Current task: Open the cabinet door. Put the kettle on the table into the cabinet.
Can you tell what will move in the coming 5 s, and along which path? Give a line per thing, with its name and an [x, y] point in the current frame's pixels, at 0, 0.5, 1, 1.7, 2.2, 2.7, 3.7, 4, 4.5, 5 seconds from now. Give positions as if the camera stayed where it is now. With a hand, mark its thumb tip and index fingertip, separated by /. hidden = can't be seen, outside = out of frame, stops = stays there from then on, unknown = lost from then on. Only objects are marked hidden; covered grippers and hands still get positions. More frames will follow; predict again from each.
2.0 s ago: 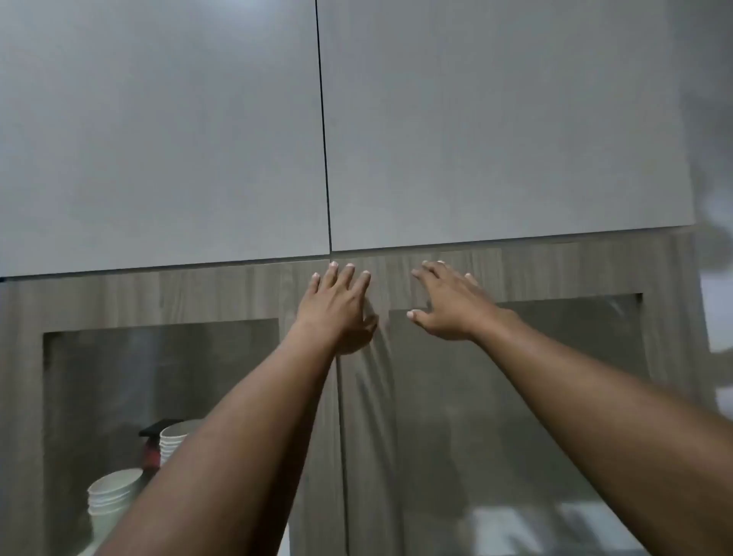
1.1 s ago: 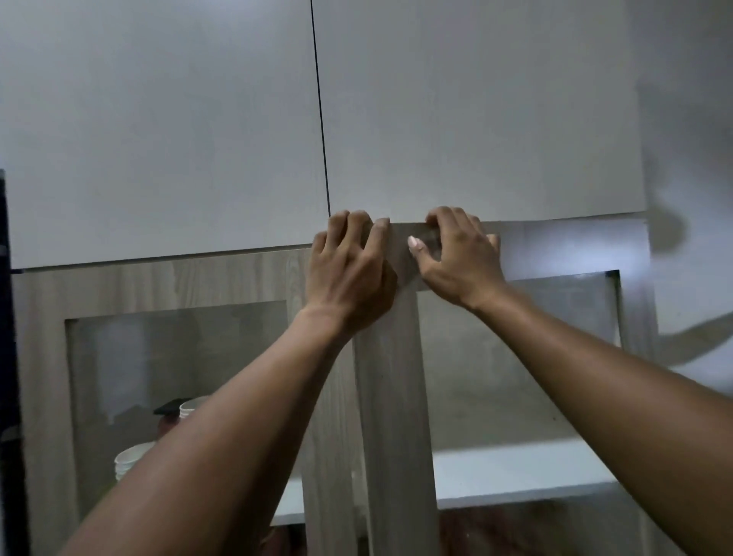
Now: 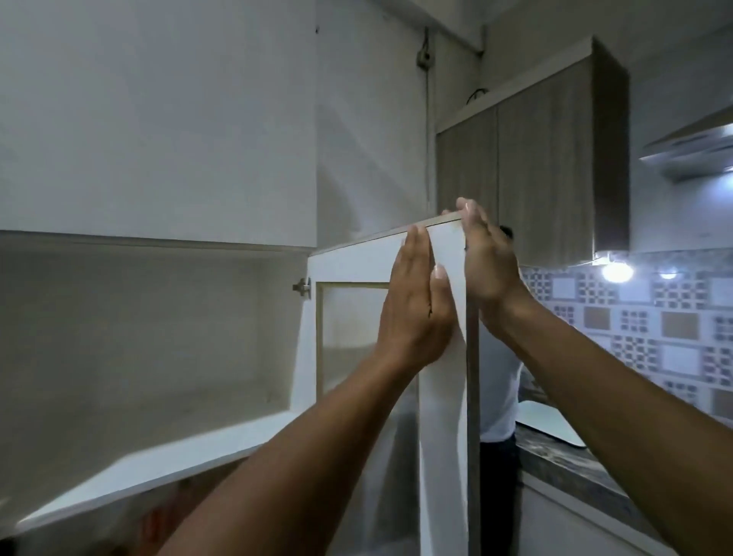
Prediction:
wood-framed glass cabinet door: [384, 430] [412, 404] [409, 381] [388, 407] stops
left hand: [438, 265]/[421, 227] [488, 290]/[481, 251] [501, 295]/[494, 260] [452, 320]/[447, 282] [78, 388]/[81, 333] unknown
right hand: [467, 205]/[450, 204] [514, 280]/[544, 236] [524, 291]/[551, 252] [473, 315]/[486, 266] [131, 379]/[139, 322] unknown

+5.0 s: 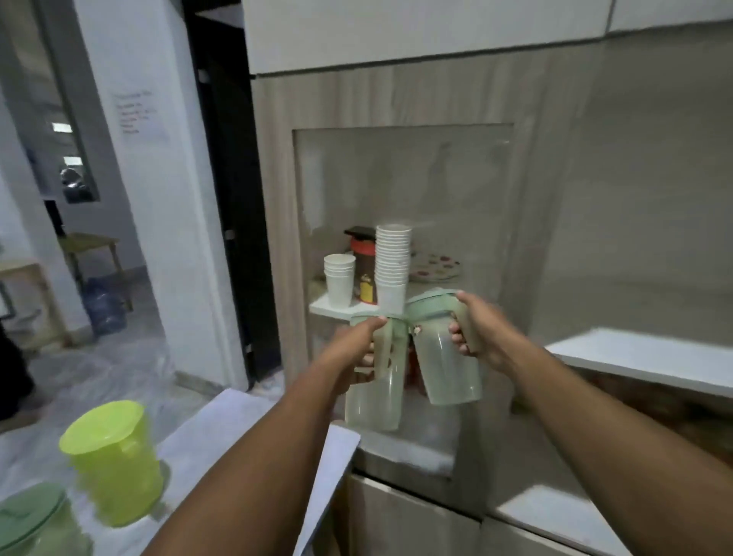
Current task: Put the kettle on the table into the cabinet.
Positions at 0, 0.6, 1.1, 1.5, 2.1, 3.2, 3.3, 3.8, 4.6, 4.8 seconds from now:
clear pitcher with green lid: [444, 349] outside outside outside outside hidden hidden hidden hidden hidden
clear pitcher with green lid: [377, 374] outside outside [698, 258] [699, 259] hidden hidden hidden hidden hidden
yellow-green plastic pitcher: [114, 462] [114, 462] [114, 462] [114, 462] [114, 462] [114, 462] [114, 462] [114, 462] [119, 452] [132, 460]
clear pitcher with green lid: [40, 527] [40, 527] [40, 527] [40, 527] [40, 527] [40, 527] [40, 527] [40, 527] [34, 532] [74, 542]
left hand: [386, 317]/[383, 335] outside outside [707, 259]/[703, 262] [715, 251]/[698, 262] [442, 376]/[425, 335] [369, 398]/[354, 359] [107, 510]/[79, 479] [63, 528]/[19, 555] [57, 516]/[39, 539]
right hand: [457, 293]/[450, 317] outside outside outside outside [468, 360]/[443, 326] [400, 374]/[378, 338] [179, 449]/[172, 422] [120, 459]/[130, 463] [146, 444]/[154, 451]

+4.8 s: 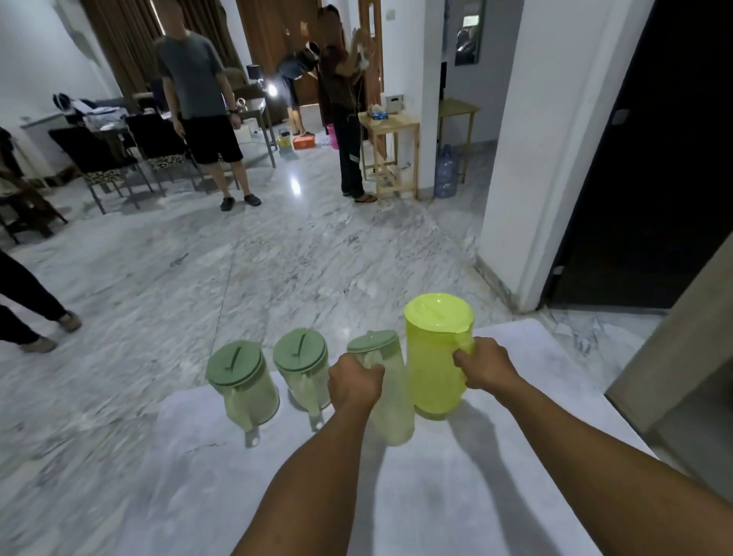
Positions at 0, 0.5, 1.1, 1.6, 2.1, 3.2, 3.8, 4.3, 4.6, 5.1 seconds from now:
yellow-green plastic pitcher: [438, 353] [703, 552] hidden hidden hidden hidden hidden hidden hidden hidden
clear pitcher with green lid: [383, 385] [522, 453] hidden hidden hidden hidden hidden hidden hidden hidden
left hand: [380, 367]/[367, 372] [552, 487]/[512, 455] unknown
right hand: [457, 356]/[459, 364] outside unknown

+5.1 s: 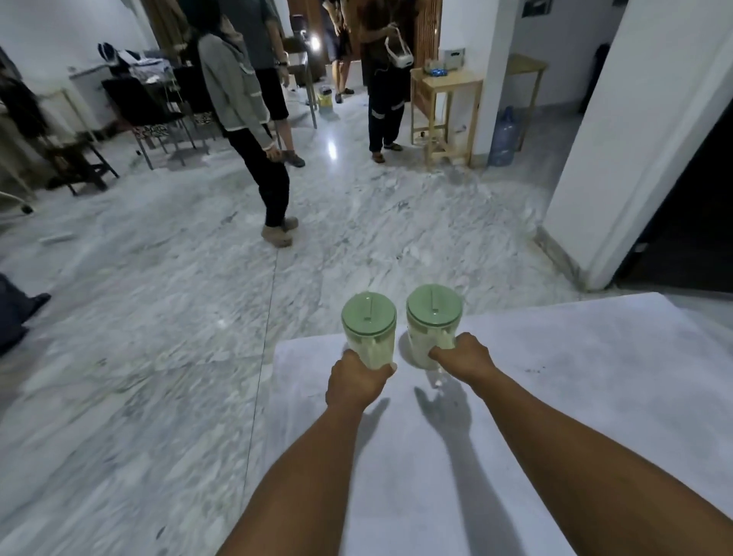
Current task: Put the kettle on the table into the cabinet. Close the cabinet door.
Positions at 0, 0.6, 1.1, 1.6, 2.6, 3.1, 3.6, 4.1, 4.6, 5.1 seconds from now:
clear pitcher with green lid: [433, 326] [462, 343] outside hidden hidden hidden hidden hidden hidden hidden
clear pitcher with green lid: [370, 329] [391, 344] outside hidden hidden hidden hidden hidden hidden hidden
left hand: [395, 364]/[363, 359] [402, 354]/[387, 362] outside unknown
right hand: [430, 352]/[447, 352] [475, 347]/[480, 353] outside unknown

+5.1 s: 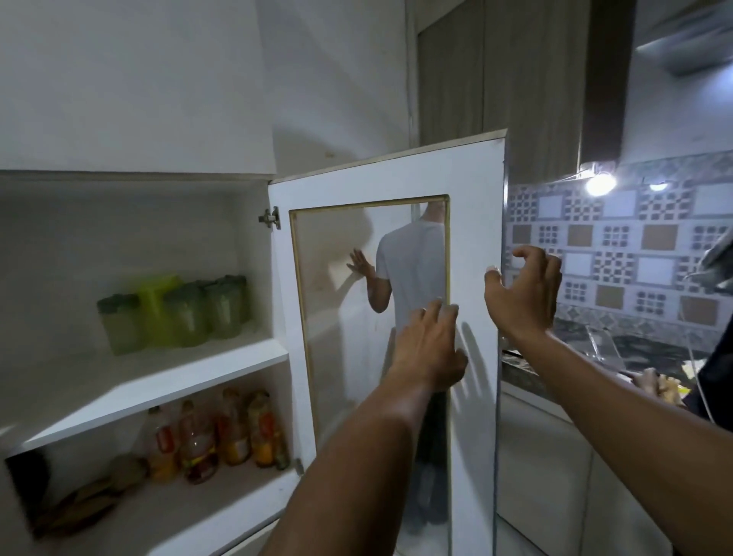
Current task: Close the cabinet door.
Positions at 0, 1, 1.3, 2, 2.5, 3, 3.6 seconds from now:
wood-framed glass cabinet door: [384, 367] [347, 402] [280, 411] [140, 391] [134, 365] [142, 338] [143, 349]
left hand: [465, 353]/[455, 303] [397, 345]/[364, 282] [267, 379]/[236, 290] outside outside outside outside
right hand: [491, 270]/[510, 257] [386, 282]/[372, 302] [266, 291]/[261, 302] outside/[13, 299] outside [26, 342]/[19, 297] [26, 342]/[11, 300]

